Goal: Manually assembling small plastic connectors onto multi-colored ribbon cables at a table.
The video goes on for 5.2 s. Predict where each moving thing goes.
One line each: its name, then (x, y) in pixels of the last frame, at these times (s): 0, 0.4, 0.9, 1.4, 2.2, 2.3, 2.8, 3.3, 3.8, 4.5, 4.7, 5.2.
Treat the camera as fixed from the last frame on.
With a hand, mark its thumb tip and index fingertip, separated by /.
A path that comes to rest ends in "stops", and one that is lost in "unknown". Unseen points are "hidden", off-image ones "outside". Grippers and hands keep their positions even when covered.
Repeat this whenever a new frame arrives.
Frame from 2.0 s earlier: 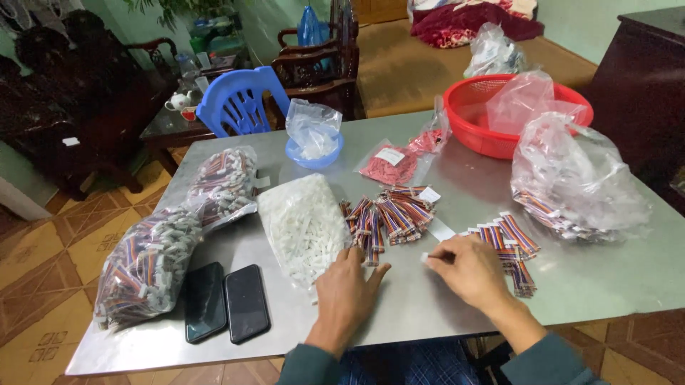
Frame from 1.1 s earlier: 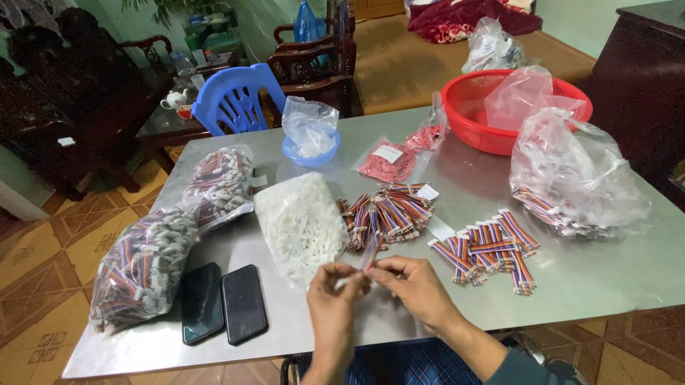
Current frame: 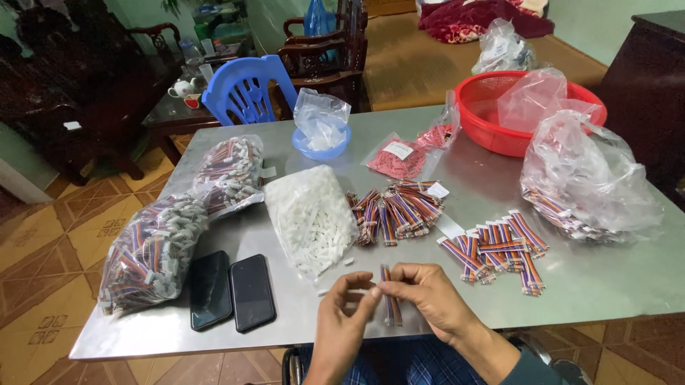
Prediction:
multi-colored ribbon cable: (390, 296) (387, 314) (391, 322) (380, 302) (394, 277) (394, 278) (398, 278) (399, 281) (398, 282) stops
small white plastic connector: (322, 291) (322, 291) (322, 291) (322, 291) (316, 293) (325, 290) (371, 273) (374, 277) (375, 279) stops
left hand: (377, 288)/(374, 278) (375, 288)/(375, 293) (378, 294)/(377, 298) (375, 289)/(370, 301) (325, 292)/(324, 290) (339, 293)/(342, 292) (369, 274)/(371, 264) (371, 276)/(374, 268) (371, 277)/(378, 270) (376, 285)/(381, 273) stops
right hand: (378, 284)/(395, 296) (374, 300)/(387, 309) (372, 308)/(395, 311) (373, 302)/(388, 310) (384, 279)/(386, 286) (381, 280)/(383, 286) (386, 279)/(385, 288) (384, 281)/(385, 291) (386, 282)/(386, 291) (385, 284)/(393, 296) (384, 287)/(385, 291) (381, 284)/(386, 295)

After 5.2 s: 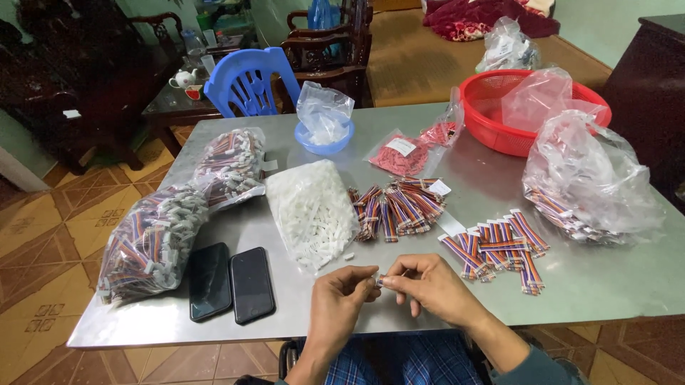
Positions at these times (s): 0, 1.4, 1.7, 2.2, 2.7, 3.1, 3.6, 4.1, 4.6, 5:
multi-colored ribbon cable: (395, 281) (394, 281) (393, 281) (395, 280) (391, 280) (391, 279) (389, 279) (391, 278) (389, 290) (421, 269)
small white plastic connector: (378, 279) (375, 280) (376, 280) (374, 277) (373, 275) (375, 273) (375, 273) (378, 271) (377, 281) (403, 259)
left hand: (372, 280)/(378, 270) (371, 277)/(376, 270) (372, 279)/(378, 269) (369, 274)/(374, 264) (369, 273)/(377, 281) (371, 274)/(379, 282) (369, 270)/(377, 285) (373, 271)/(380, 284) (374, 270)/(381, 282) (387, 259)/(389, 255)
right hand: (382, 280)/(386, 291) (379, 281)/(380, 287) (380, 280)/(381, 286) (377, 282)/(380, 289) (375, 279)/(377, 286) (375, 281)/(375, 287) (375, 285)/(378, 289) (377, 280)/(379, 289) (379, 278)/(382, 286) (407, 263)/(408, 267)

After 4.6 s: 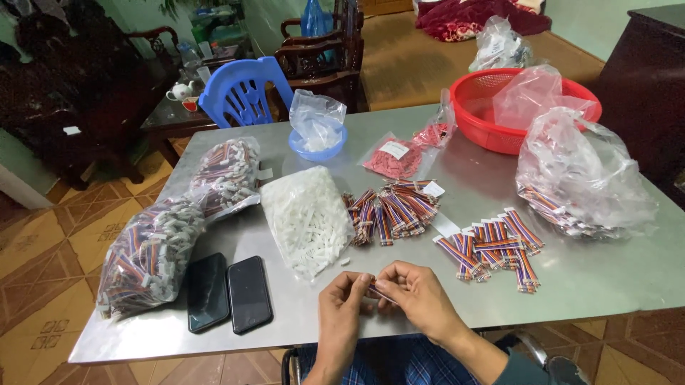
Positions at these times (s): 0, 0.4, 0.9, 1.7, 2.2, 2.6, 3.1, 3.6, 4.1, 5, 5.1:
multi-colored ribbon cable: (383, 294) (416, 272) (461, 247) (465, 250) stops
multi-colored ribbon cable: hidden hidden (366, 217) (367, 238) (371, 270) (379, 277) (382, 299) (391, 328) (368, 307) (391, 278) (391, 278)
small white plastic connector: (370, 286) (397, 263) (445, 245) stops
small white plastic connector: hidden (341, 276) (341, 276) (341, 276) (341, 276) (341, 276) (341, 276) (341, 276) (341, 276) (360, 281) (358, 278)
left hand: (369, 275)/(376, 287) (382, 263)/(385, 258) (374, 247)/(378, 245) (366, 261)/(371, 253) (374, 290)/(355, 259) (381, 298)/(358, 258) (368, 282)/(372, 277) (380, 299)/(374, 305) (356, 294)/(358, 308) (365, 281)/(365, 277) (365, 278)/(369, 272)
right hand: (374, 282)/(378, 290) (403, 266)/(404, 270) (446, 257)/(452, 249) (430, 246)/(428, 248) (367, 286)/(363, 286) (368, 285)/(380, 296) (370, 287)/(387, 299) (371, 316)/(386, 320) (360, 303)/(360, 313) (382, 276)/(382, 286) (383, 277)/(385, 288)

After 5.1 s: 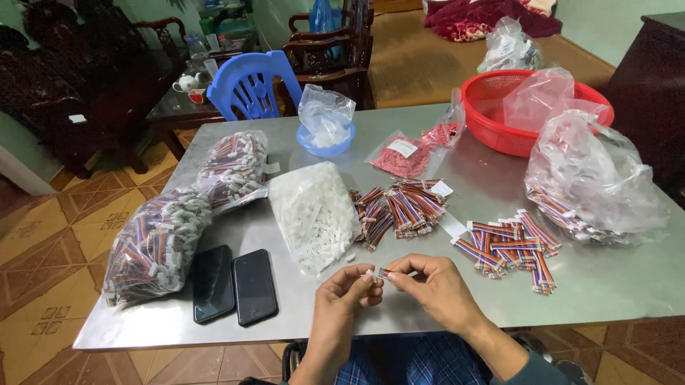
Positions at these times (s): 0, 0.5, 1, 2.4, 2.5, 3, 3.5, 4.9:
small white plastic connector: (371, 274) (374, 277) (378, 281) (380, 281) (381, 282) (384, 280) (384, 281) (381, 277)

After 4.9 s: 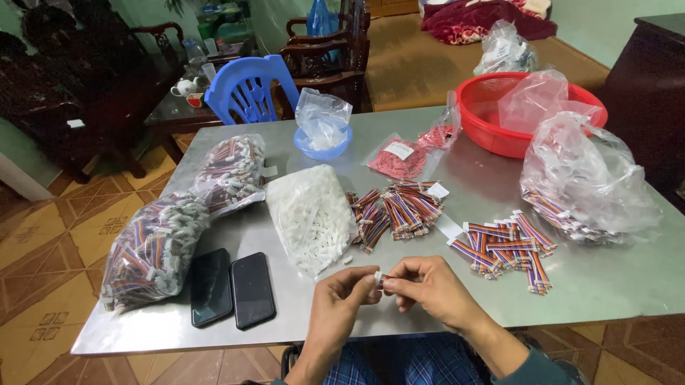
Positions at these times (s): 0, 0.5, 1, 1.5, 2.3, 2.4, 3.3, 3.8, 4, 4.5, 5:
multi-colored ribbon cable: (394, 279) (392, 282) (386, 285) (388, 281) (394, 277) (395, 276) (471, 250) (476, 261) stops
multi-colored ribbon cable: hidden hidden hidden hidden hidden hidden (372, 229) (371, 245) (391, 267) (378, 271) (383, 274)
small white plastic connector: (378, 278) (378, 278) (374, 280) (377, 277) (381, 271) (382, 271) (454, 248) (460, 242) stops
left hand: (373, 277)/(380, 270) (375, 276)/(380, 280) (370, 275)/(376, 289) (375, 275)/(380, 286) (377, 271)/(382, 287) (376, 268)/(381, 285) (361, 256)/(368, 251) (364, 263)/(357, 251) (392, 292)/(381, 286) (380, 289)/(384, 294) (384, 295)/(385, 304)
right hand: (382, 283)/(385, 291) (378, 286)/(380, 291) (375, 283)/(376, 293) (378, 282)/(379, 290) (379, 282)/(381, 288) (380, 282)/(381, 289) (453, 253)/(456, 246) (408, 250)/(410, 262) (380, 265)/(389, 275) (372, 288)/(373, 290) (373, 286)/(377, 290)

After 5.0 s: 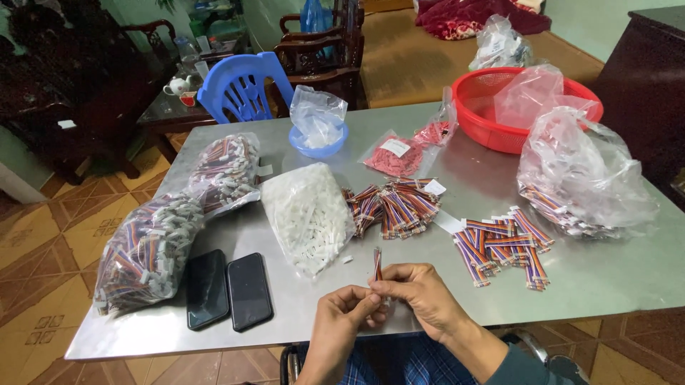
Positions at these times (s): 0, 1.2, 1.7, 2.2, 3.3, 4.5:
multi-colored ribbon cable: (379, 274) (387, 306) (378, 286) (372, 290) (393, 274) (393, 279)
small white plastic connector: (347, 259) (347, 259) (347, 259) (347, 259) (364, 276) (371, 274)
left hand: (381, 295)/(382, 304) (379, 278)/(376, 286) (374, 276)/(371, 281) (364, 284)/(361, 294) (363, 279)/(364, 282) (368, 274)/(372, 266)
right hand: (369, 285)/(373, 290) (372, 298)/(389, 308) (372, 294)/(385, 301) (365, 296)/(363, 302) (384, 272)/(387, 283) (381, 277)/(379, 286)

